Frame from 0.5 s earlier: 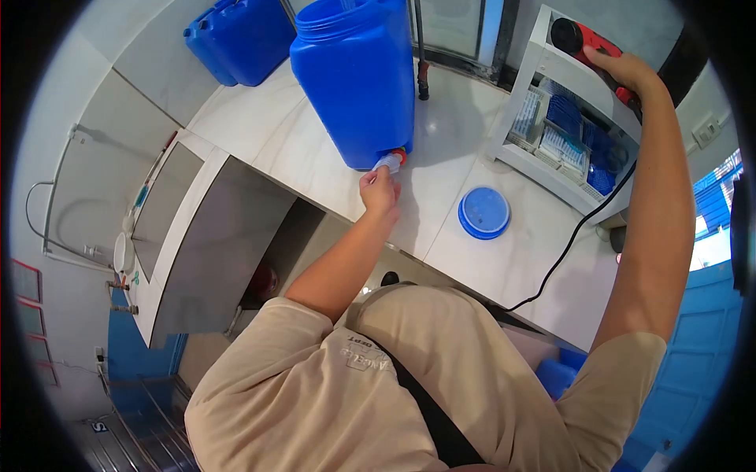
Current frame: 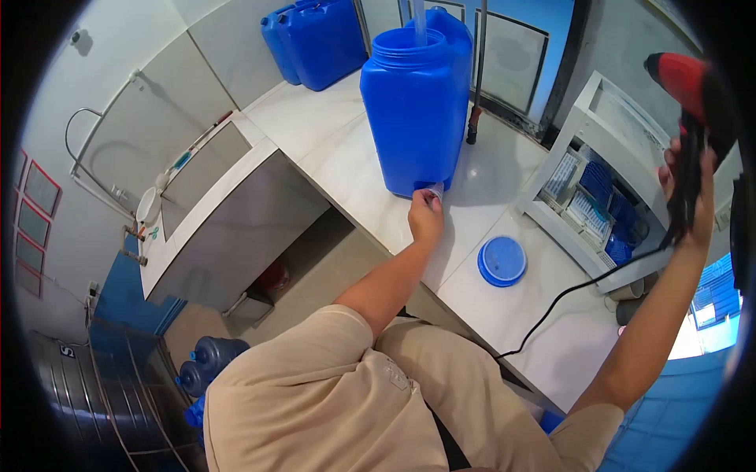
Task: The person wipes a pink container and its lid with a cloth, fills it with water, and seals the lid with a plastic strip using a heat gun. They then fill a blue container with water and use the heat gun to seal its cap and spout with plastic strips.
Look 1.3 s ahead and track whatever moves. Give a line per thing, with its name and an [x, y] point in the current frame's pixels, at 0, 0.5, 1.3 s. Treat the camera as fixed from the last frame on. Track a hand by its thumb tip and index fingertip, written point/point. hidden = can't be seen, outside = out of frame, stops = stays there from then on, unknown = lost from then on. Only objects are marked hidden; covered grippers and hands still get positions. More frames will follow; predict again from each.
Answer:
red and black heat gun: [691, 100] [530, 232] [517, 232]
right hand: [710, 148]/[680, 128] [523, 272]/[521, 252] [511, 262]/[506, 249]

